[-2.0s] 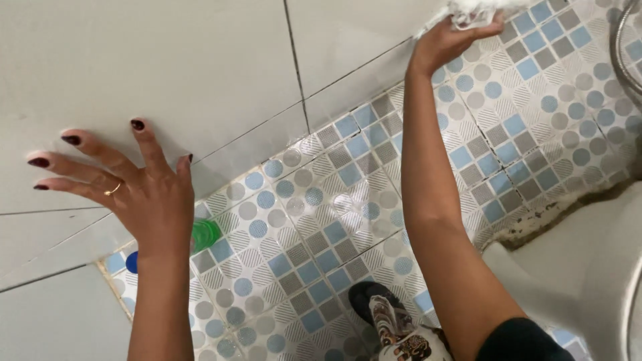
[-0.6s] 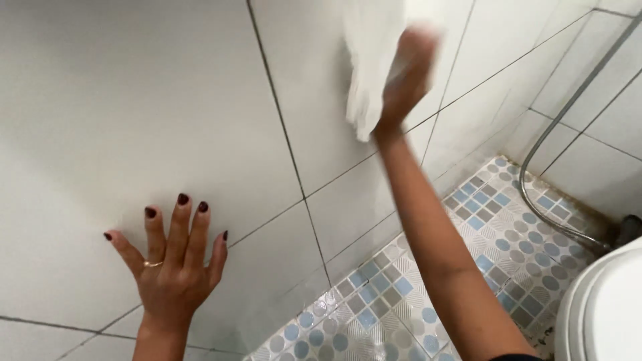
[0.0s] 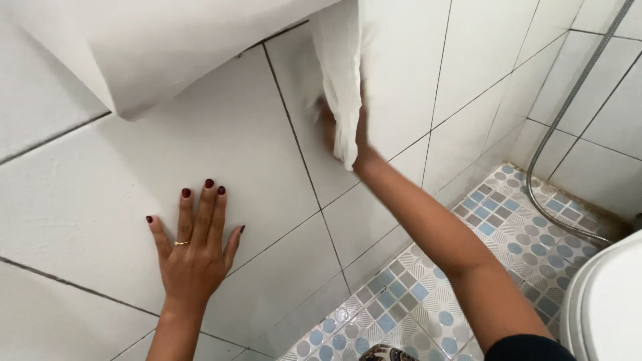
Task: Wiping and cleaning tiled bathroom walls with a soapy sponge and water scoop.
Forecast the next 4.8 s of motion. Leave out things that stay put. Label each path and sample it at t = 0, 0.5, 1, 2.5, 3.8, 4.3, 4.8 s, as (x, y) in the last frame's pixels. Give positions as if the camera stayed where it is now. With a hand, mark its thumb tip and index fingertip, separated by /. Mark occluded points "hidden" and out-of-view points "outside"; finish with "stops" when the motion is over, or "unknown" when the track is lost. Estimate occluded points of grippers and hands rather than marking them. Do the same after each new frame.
white soapy mesh sponge: (357, 103) (410, 19) hidden hidden (269, 90) (310, 93) (354, 141)
left hand: (235, 229)/(218, 191) (182, 252)/(167, 217) (180, 255)/(165, 220) (179, 252)/(163, 217) (178, 256)/(151, 222) (179, 253)/(145, 223) (175, 251)/(139, 220)
right hand: (380, 49)/(405, 13) (406, 39)/(424, 10) (407, 47)/(410, 29) unknown

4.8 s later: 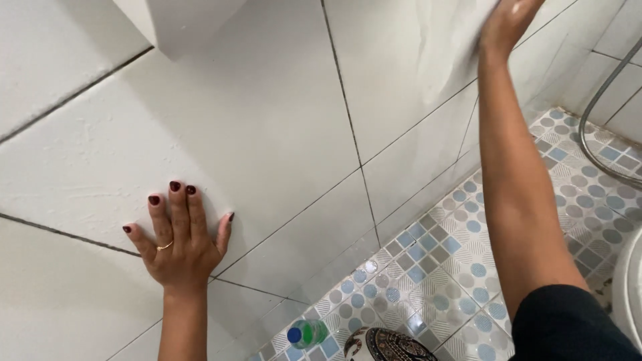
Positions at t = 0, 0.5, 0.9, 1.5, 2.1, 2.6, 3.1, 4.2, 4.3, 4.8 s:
white soapy mesh sponge: (412, 91) (436, 127) (386, 168) (366, 234) (433, 72) outside (581, 12) outside outside outside
left hand: (225, 217)/(189, 188) (223, 244)/(186, 218) (256, 267)/(227, 251) (266, 277)/(240, 263) (333, 259)/(307, 244) (360, 188)/(352, 160) (410, 130)/(389, 101) (450, 117)/(446, 84) (449, 117)/(447, 84) (453, 124)/(446, 91)

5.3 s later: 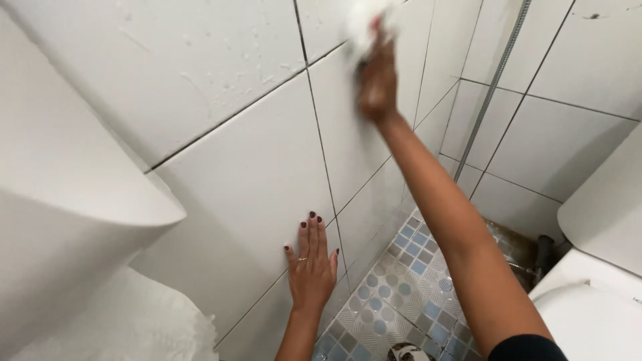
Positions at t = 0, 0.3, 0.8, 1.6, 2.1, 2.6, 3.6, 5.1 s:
white soapy mesh sponge: (369, 22) (401, 32) (407, 133) (336, 211) (348, 201) (362, 204) (383, 222) (386, 226)
left hand: (335, 252)/(319, 223) (333, 254)/(318, 224) (328, 257)/(320, 229) (322, 258)/(334, 232) (324, 260)/(339, 234) (326, 268)/(343, 240) (326, 275)/(342, 247) (333, 295)/(345, 284)
right hand: (367, 68)/(378, 38) (383, 63)/(409, 32) (393, 139)/(417, 128) (334, 230)/(344, 216) (346, 216)/(359, 207) (351, 215)/(367, 207) (380, 221)/(391, 214) (389, 232)/(394, 226)

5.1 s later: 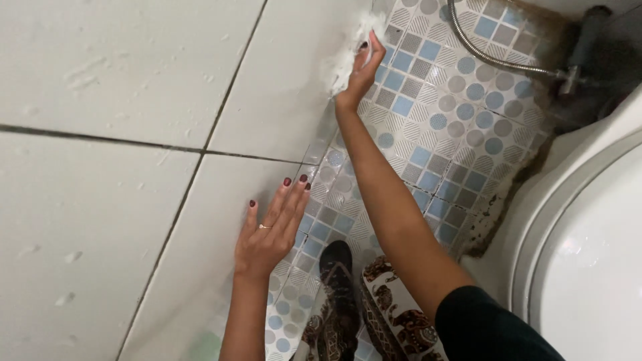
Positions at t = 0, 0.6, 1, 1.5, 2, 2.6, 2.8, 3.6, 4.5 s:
white soapy mesh sponge: (353, 52) (354, 79) (326, 142) (442, 39) outside (378, 37) (354, 51) (350, 55) (369, 65)
left hand: (290, 209)/(305, 188) (296, 201)/(309, 182) (308, 196)/(303, 164) (424, 57)/(430, 33) outside (385, 10)/outside (345, 101)/(368, 70) (320, 156)/(335, 146) (323, 157)/(342, 139)
right hand: (358, 63)/(365, 48) (377, 75)/(360, 72) (331, 145)/(332, 130) (493, 78)/(488, 39) outside (334, 50)/(342, 35) (347, 52)/(359, 45) (343, 72)/(354, 65) (361, 70)/(377, 67)

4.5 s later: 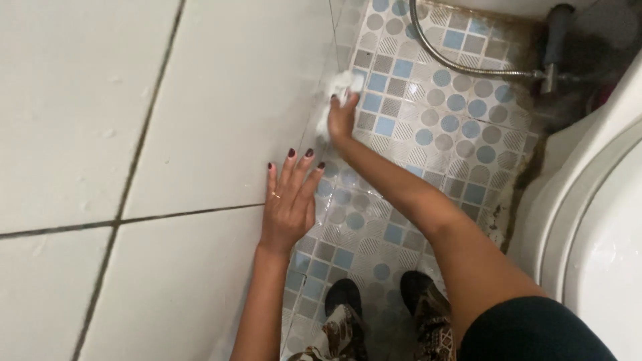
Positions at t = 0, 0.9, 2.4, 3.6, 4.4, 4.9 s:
white soapy mesh sponge: (342, 92) outside (342, 85) outside outside outside
left hand: (304, 186)/(318, 167) (319, 178)/(331, 158) (319, 196)/(333, 180) (571, 279)/(574, 198) outside outside
right hand: (335, 98)/(350, 93) outside (351, 63)/(345, 67) outside outside outside

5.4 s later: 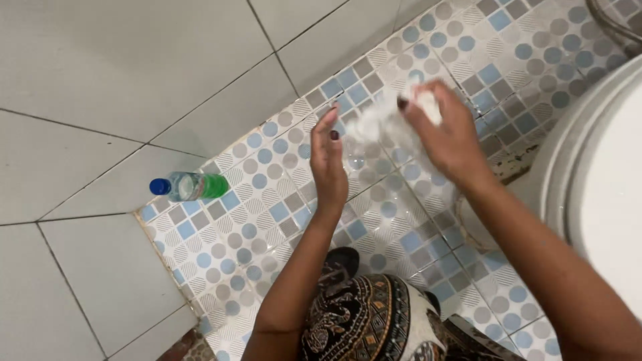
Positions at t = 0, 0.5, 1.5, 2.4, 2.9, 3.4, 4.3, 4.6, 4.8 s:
white soapy mesh sponge: (391, 116) (291, 126) (534, 304) outside outside outside outside outside outside
left hand: (346, 138)/(344, 112) (237, 167)/(221, 149) (460, 308)/(484, 293) outside outside outside outside outside outside
right hand: (409, 107)/(415, 92) (291, 120)/(307, 111) (523, 326)/(555, 309) outside outside outside outside outside outside

